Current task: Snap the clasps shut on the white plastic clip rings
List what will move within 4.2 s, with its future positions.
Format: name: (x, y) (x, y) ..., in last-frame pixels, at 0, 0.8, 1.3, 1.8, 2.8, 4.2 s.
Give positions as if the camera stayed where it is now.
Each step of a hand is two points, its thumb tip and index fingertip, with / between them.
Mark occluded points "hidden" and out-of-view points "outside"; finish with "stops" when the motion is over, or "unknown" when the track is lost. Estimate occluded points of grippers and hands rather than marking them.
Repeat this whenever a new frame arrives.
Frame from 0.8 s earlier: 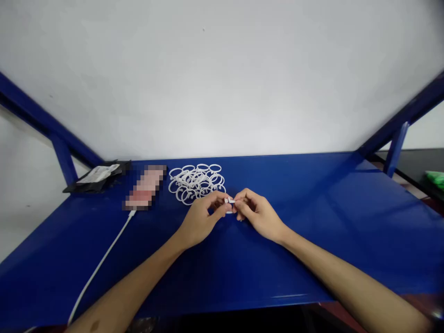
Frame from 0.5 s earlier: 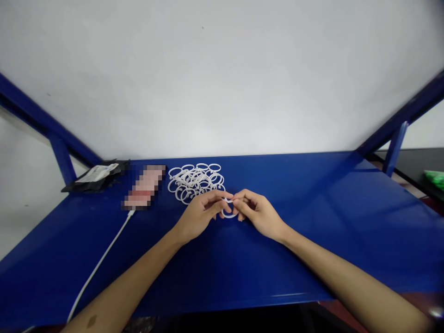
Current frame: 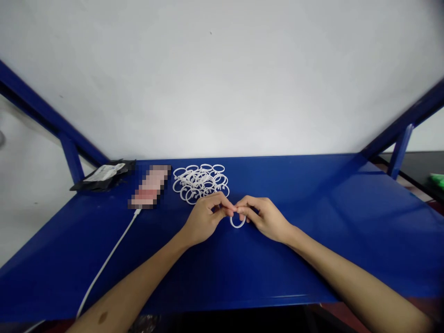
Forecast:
white plastic clip ring: (237, 218) (279, 182) (282, 185) stops
white plastic clip ring: hidden hidden (239, 204) (240, 206) (274, 183) (278, 188)
left hand: (234, 205)/(233, 213) (220, 199)/(221, 200) (230, 205)/(236, 202) (231, 199)/(233, 199) (218, 189)/(217, 181) (230, 205)/(230, 205)
right hand: (237, 209)/(235, 214) (280, 175)/(277, 172) (236, 210)/(233, 198) (236, 206)/(234, 200) (276, 177)/(271, 175) (238, 213)/(235, 219)

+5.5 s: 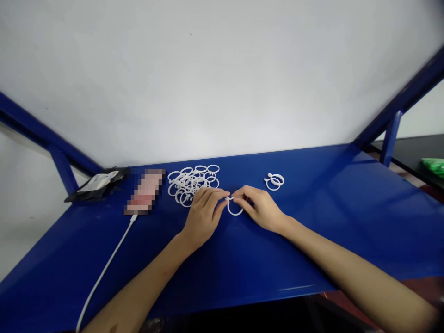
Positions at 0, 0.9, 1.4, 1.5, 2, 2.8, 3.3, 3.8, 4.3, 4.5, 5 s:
white plastic clip ring: (235, 206) (269, 177) hidden hidden hidden hidden hidden hidden hidden hidden hidden
white plastic clip ring: hidden hidden (229, 204) (232, 202) (236, 208) (236, 214) (235, 214) (266, 178) (263, 177) stops
white plastic clip ring: hidden hidden hidden hidden hidden hidden hidden hidden (232, 206) (234, 203) (233, 218)
left hand: (225, 200)/(229, 196) (213, 203)/(207, 198) (225, 205)/(227, 209) (226, 202)/(225, 207) (232, 206)/(228, 203) (228, 203)/(229, 208) (226, 202)/(222, 194) (206, 188)/(205, 189) (230, 207)/(230, 199) (227, 205)/(229, 200) (226, 205)/(226, 204)
right hand: (236, 199)/(233, 200) (273, 171)/(267, 168) (235, 205)/(226, 197) (234, 207)/(228, 203) (237, 198)/(237, 201) (234, 205)/(234, 208) (234, 205)/(233, 208) (269, 169)/(267, 160) (235, 201)/(233, 197) (238, 196)/(231, 193) (230, 211)/(233, 217)

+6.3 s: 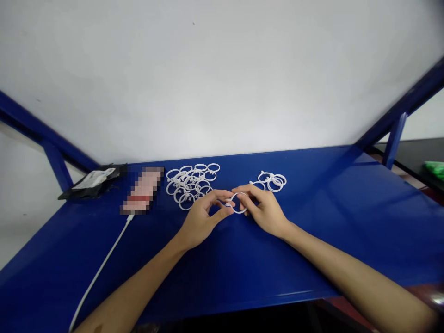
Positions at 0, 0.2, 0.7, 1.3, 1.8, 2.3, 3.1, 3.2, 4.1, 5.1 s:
white plastic clip ring: (238, 203) (237, 208) (235, 219) (259, 184) hidden hidden hidden hidden hidden hidden
white plastic clip ring: hidden hidden hidden hidden hidden (229, 199) (236, 215) (236, 216) (260, 184) hidden
white plastic clip ring: hidden hidden hidden hidden hidden (207, 194) (207, 194) (207, 194) (224, 196) (234, 209)
left hand: (233, 206)/(232, 197) (229, 202)/(226, 195) (224, 204)/(222, 192) (210, 198)/(210, 197) (208, 196)/(213, 196) (225, 205)/(228, 202) (223, 203)/(226, 210) (222, 203)/(225, 211) (219, 201)/(222, 204) (226, 206)/(226, 199)
right hand: (238, 196)/(232, 194) (234, 199)/(232, 199) (231, 212)/(233, 216) (257, 179)/(256, 172) (241, 196)/(238, 190) (232, 208)/(227, 191) (234, 207)/(230, 211) (234, 208)/(230, 213) (253, 180)/(250, 173) (233, 204)/(227, 201)

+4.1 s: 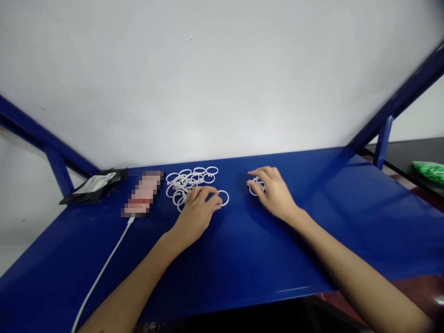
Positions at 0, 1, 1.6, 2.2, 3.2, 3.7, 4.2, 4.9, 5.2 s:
white plastic clip ring: (222, 198) (232, 209) (234, 219) (258, 183) hidden hidden hidden hidden hidden
white plastic clip ring: hidden hidden hidden hidden (232, 215) (237, 204) (254, 185) hidden hidden
white plastic clip ring: hidden hidden hidden hidden (208, 178) (208, 178) (212, 181) (235, 202) (234, 209)
left hand: (217, 203)/(221, 205) (224, 207)/(224, 200) (226, 208)/(222, 202) (213, 175)/(209, 172) (227, 205)/(225, 208) (226, 200)/(223, 199) (210, 187)/(213, 187) (228, 195)/(229, 195) (229, 197)/(228, 200)
right hand: (249, 181)/(247, 175) (230, 205)/(225, 202) (230, 211)/(227, 216) (261, 173)/(260, 162) (230, 206)/(231, 209) (237, 197)/(234, 199) (253, 179)/(248, 172) (237, 195)/(231, 193) (232, 201)/(234, 203)

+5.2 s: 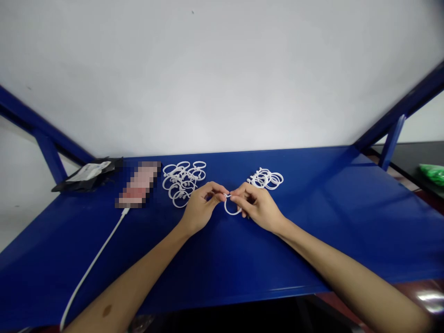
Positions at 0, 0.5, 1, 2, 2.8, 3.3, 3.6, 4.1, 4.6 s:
white plastic clip ring: (232, 205) (235, 199) (258, 177) hidden hidden hidden hidden hidden hidden
white plastic clip ring: hidden hidden hidden (231, 212) (248, 182) hidden hidden hidden hidden
white plastic clip ring: hidden hidden hidden hidden hidden (229, 202) (227, 211) (230, 204) (242, 183)
white plastic clip ring: hidden hidden hidden hidden hidden (195, 177) (195, 177) (195, 177) (218, 183)
left hand: (228, 192)/(226, 195) (225, 189)/(222, 188) (203, 161)/(202, 167) (220, 196)/(223, 198) (200, 180)/(201, 180) (223, 193)/(226, 192) (225, 198)/(224, 198) (219, 195)/(218, 190) (212, 188)/(216, 189)
right hand: (231, 196)/(233, 198) (236, 192)/(234, 194) (260, 168)/(258, 161) (230, 205)/(228, 208) (255, 172)/(253, 164) (232, 197)/(228, 196) (227, 202)/(227, 206) (231, 201)/(229, 203) (251, 175)/(249, 167)

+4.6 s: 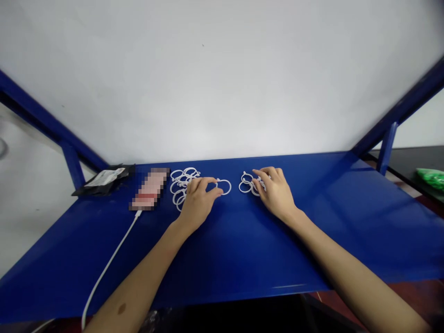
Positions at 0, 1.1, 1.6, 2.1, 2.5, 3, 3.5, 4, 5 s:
white plastic clip ring: (223, 187) (237, 203) (233, 212) (241, 197) hidden hidden hidden hidden hidden
white plastic clip ring: hidden hidden hidden hidden hidden (221, 194) (226, 198) (227, 200) (234, 194)
white plastic clip ring: hidden hidden hidden hidden hidden (227, 207) (220, 210) (225, 207) (212, 201)
left hand: (217, 192)/(221, 193) (232, 200)/(231, 201) (222, 199)/(224, 202) (198, 189)/(209, 184) (196, 187)/(198, 189) (213, 188)/(215, 188) (219, 193)/(221, 194) (222, 195)/(224, 197) (220, 196)/(231, 187)
right hand: (254, 180)/(251, 172) (239, 196)/(234, 195) (233, 206)/(233, 209) (244, 192)/(239, 193) (254, 181)/(251, 173) (232, 206)/(228, 198) (232, 208)/(228, 203) (231, 204)/(232, 208) (238, 192)/(240, 199)

